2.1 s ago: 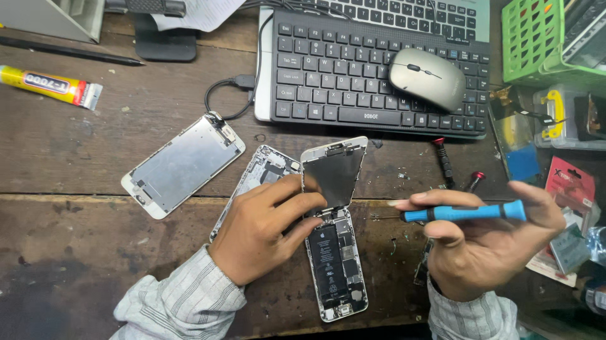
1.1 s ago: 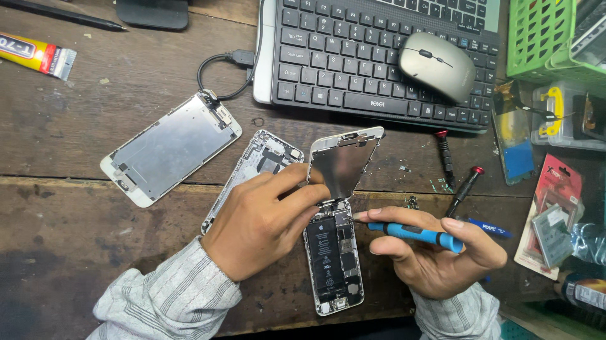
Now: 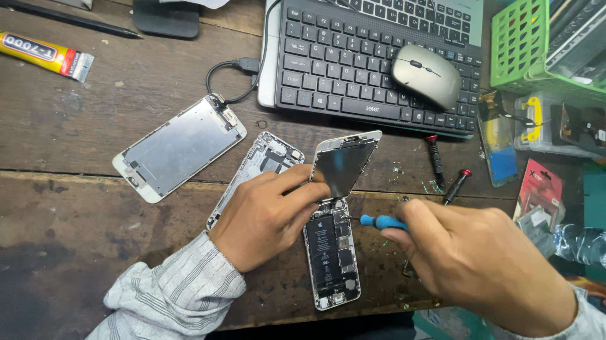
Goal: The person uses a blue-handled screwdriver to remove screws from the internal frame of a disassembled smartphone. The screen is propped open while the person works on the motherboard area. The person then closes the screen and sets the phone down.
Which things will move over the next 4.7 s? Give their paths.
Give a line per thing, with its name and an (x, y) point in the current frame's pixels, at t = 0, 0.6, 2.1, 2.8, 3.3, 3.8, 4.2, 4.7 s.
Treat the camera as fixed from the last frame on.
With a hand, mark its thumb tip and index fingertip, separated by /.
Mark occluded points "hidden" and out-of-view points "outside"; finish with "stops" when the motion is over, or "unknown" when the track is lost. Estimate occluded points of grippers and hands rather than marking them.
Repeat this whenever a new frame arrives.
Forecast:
blue-handled screwdriver: (383, 222) (377, 227) (457, 197) (430, 192) (435, 201) (401, 215) (399, 215) (396, 216)
opened smartphone with battery and hinged screen: (330, 218) (330, 219) (337, 217) (341, 216) (342, 214) (336, 218) stops
tiny silver metal bracket: hidden hidden (397, 180) (375, 177) (378, 187) (329, 208) (335, 208) (335, 208)
left hand: (313, 200)/(326, 193) (313, 200)/(324, 194) (320, 200)/(329, 192) (325, 200)/(329, 193) (333, 208)/(334, 192) (339, 216)/(332, 195) (333, 207)/(332, 200) (330, 205)/(329, 203)
right hand: (389, 236)/(424, 240) (393, 240)/(391, 223) (459, 204)/(474, 195) (426, 195)/(438, 193) (443, 201)/(445, 201) (406, 219)/(411, 213) (404, 219)/(409, 213) (400, 220)/(405, 213)

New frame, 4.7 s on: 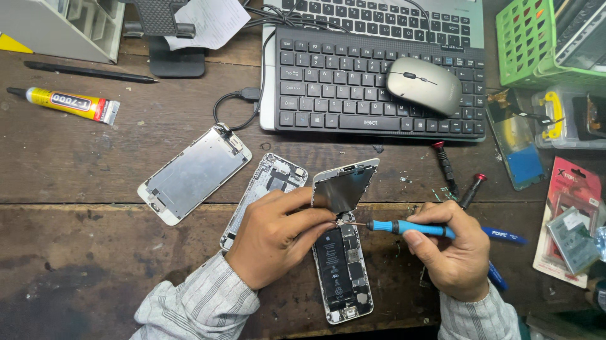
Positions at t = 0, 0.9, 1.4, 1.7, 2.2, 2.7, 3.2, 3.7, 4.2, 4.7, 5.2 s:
blue-handled screwdriver: (402, 228) (412, 253) (405, 251) (403, 251) (400, 251) (366, 251) (375, 241) (369, 244) (362, 247) (370, 250) (415, 235)
tiny silver metal bracket: (339, 223) (361, 241) (353, 238) (350, 237) hidden hidden hidden hidden hidden hidden (355, 217)
right hand: (407, 232)/(412, 224) (418, 263)/(428, 250) (412, 262)/(422, 251) (410, 261)/(419, 249) (409, 263)/(417, 252) (396, 280)/(399, 275) (390, 254)/(419, 252) (381, 255)/(408, 258) (370, 264)/(383, 257) (382, 265)/(383, 249) (422, 249)/(428, 228)

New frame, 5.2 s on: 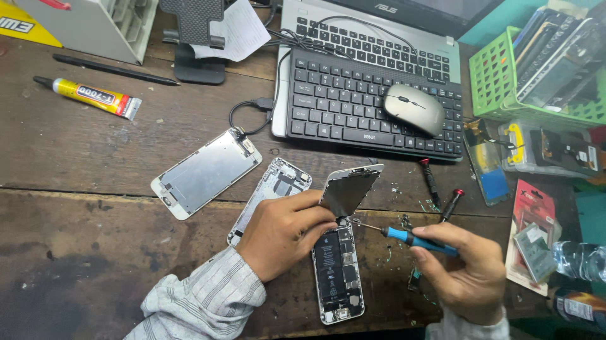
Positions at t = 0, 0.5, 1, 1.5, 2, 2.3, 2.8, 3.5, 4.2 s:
blue-handled screwdriver: (409, 238) (393, 242) (390, 241) (411, 245) (394, 239) (386, 238) (384, 237) (390, 235) (398, 234)
tiny silver metal bracket: (355, 221) (342, 226) (339, 225) (362, 233) hidden hidden hidden hidden hidden
left hand: (334, 221)/(331, 222) (335, 220)/(335, 219) (332, 220)/(332, 221) (325, 217)/(331, 217) (323, 218)/(333, 216) stops
right hand: (415, 250)/(420, 231) (394, 251)/(400, 236) (392, 250)/(397, 235) (419, 257)/(427, 241) (403, 250)/(409, 240) (393, 249)/(400, 241) (391, 247)/(398, 240) (400, 247)/(404, 237) (404, 241)/(413, 235)

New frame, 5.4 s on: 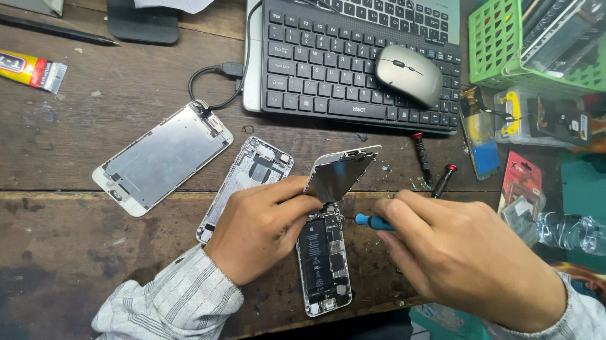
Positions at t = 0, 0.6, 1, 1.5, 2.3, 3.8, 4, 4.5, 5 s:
blue-handled screwdriver: (374, 222) (367, 220) (360, 222) (372, 224) (375, 222) (419, 239) (391, 234) (405, 222) (415, 202)
opened smartphone with battery and hinged screen: (323, 224) (321, 225) (322, 226) (322, 226) (322, 225) (335, 223) stops
left hand: (303, 205)/(316, 204) (302, 207)/(315, 207) (304, 206)/(318, 207) (302, 207)/(318, 208) (303, 206)/(317, 205) (331, 220)/(329, 204) (331, 223)/(334, 206) (325, 210)/(326, 206) (322, 209)/(326, 207)
right hand: (382, 236)/(385, 219) (372, 226)/(406, 232) (376, 233)/(366, 214) (384, 236)/(376, 214) (381, 231)/(384, 217) (429, 247)/(429, 238) (401, 241)/(398, 231) (412, 227)/(411, 218) (419, 205)/(425, 203)

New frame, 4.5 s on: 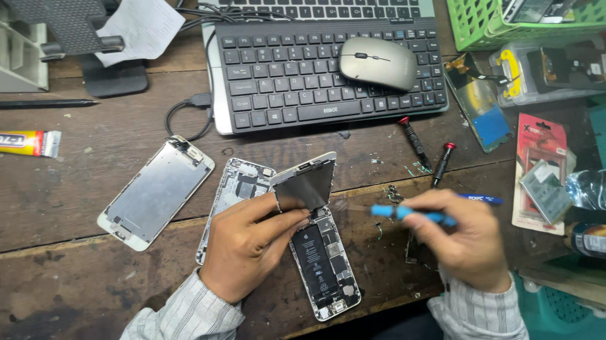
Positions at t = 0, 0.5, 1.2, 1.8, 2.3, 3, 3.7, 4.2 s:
blue-handled screwdriver: (400, 213) (405, 192) (390, 226) (379, 221) (379, 220) (376, 234) (362, 233) (362, 232)
right hand: (407, 219)/(405, 208) (410, 194)/(416, 191) (402, 223)/(396, 222) (386, 215)/(382, 217) (387, 215)/(383, 216) (380, 241)/(389, 231) (368, 240)/(375, 231) (367, 240)/(377, 231)

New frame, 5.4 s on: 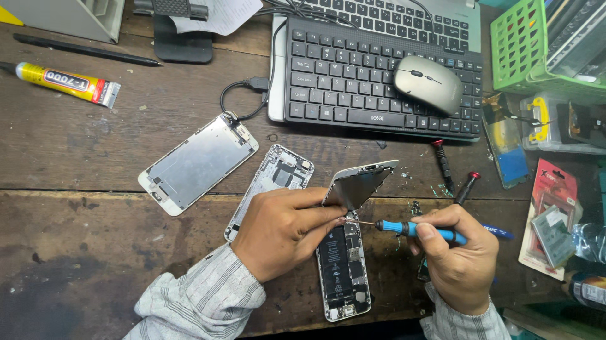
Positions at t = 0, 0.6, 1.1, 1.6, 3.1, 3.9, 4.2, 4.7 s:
blue-handled screwdriver: (409, 229) (410, 237) (413, 236) (411, 236) (395, 238) (379, 237) (370, 234) (376, 229)
right hand: (421, 223)/(420, 227) (422, 236)/(423, 232) (426, 235)/(429, 230) (421, 234)/(423, 231) (397, 243)/(410, 238) (385, 248)/(392, 239) (380, 258)/(373, 226) (386, 239)/(410, 242)

